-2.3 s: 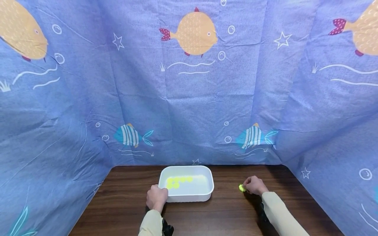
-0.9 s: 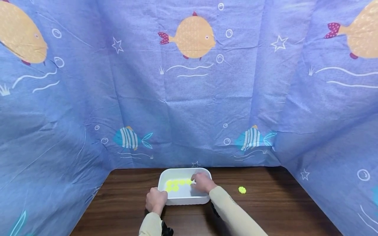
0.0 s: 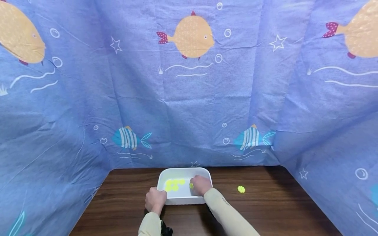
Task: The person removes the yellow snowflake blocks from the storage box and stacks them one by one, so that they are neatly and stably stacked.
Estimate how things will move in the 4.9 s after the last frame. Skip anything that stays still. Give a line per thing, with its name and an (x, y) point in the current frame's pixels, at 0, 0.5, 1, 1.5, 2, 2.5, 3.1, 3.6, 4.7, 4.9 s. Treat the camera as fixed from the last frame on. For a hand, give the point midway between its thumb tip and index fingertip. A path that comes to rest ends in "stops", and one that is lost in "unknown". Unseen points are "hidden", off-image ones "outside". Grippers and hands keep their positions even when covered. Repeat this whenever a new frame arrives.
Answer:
yellow snowflake block: (191, 186) (193, 189) (193, 191) (208, 170) (231, 175) (241, 185) (241, 188) stops
right hand: (196, 190) (196, 190) (195, 189) (209, 169) (234, 175) (246, 185) (247, 189) stops

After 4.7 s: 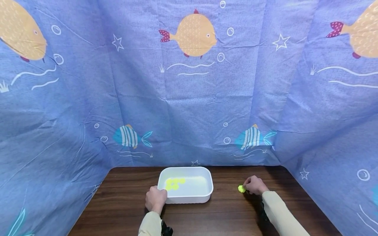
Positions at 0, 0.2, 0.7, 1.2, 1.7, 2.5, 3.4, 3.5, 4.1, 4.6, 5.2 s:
yellow snowflake block: (182, 181) (182, 181) (182, 181) (182, 181) (182, 181) (182, 181) (191, 183) (192, 184) (192, 188) (202, 173) (239, 180)
right hand: (246, 189) (246, 189) (246, 189) (247, 188) (223, 173) (188, 184) (194, 188) (194, 189) (194, 189) (204, 174) (242, 181)

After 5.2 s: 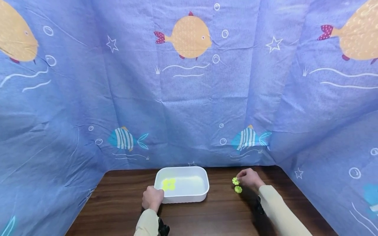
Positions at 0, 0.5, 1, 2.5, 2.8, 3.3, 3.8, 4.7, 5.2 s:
white plastic storage box: (182, 185) (182, 184) (182, 184) (181, 184) (182, 184) (187, 184) (193, 183) stops
yellow snowflake block: (236, 181) (238, 186) stops
yellow snowflake block: (172, 187) (172, 187) (172, 187) (172, 187) (172, 187) (172, 187) (172, 187) (183, 184) (186, 184)
left hand: (157, 195) (157, 195) (157, 195) (157, 194) (157, 194) (162, 194) (169, 193) stops
right hand: (238, 182) (242, 186) (242, 187) (242, 188) (241, 180) (217, 170) (192, 181) (190, 188) (193, 188)

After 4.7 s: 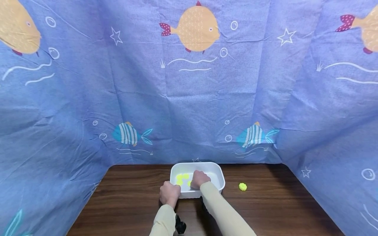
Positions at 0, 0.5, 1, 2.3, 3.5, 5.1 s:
yellow snowflake block: (190, 184) (193, 185) (197, 179) (242, 178) (244, 184) (243, 186)
right hand: (194, 185) (198, 185) (199, 179) (245, 178) (248, 185) (237, 168)

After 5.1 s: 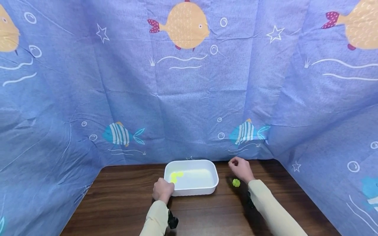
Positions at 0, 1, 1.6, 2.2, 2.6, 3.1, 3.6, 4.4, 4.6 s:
yellow snowflake block: (180, 174) (180, 174) (184, 174) (192, 176) (193, 180) (195, 184) (204, 167) (238, 176) (239, 179)
left hand: (167, 188) (167, 188) (167, 189) (167, 189) (167, 189) (167, 189) (166, 189) (163, 181) (163, 180)
right hand: (230, 165) (183, 182) (190, 183) (194, 179) (196, 183) (197, 184) (205, 168) (243, 178) (244, 180)

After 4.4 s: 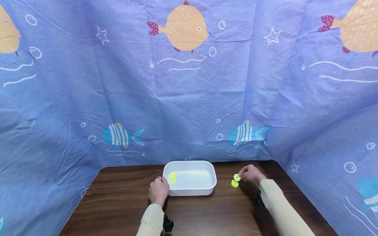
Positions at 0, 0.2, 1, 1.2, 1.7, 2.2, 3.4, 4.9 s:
yellow snowflake block: (172, 181) (172, 181) (172, 181) (172, 181) (172, 181) (172, 181) (172, 181) (189, 181)
right hand: (241, 178) (243, 180) (241, 182) (240, 182) (242, 182) (240, 175) (178, 178) (190, 183)

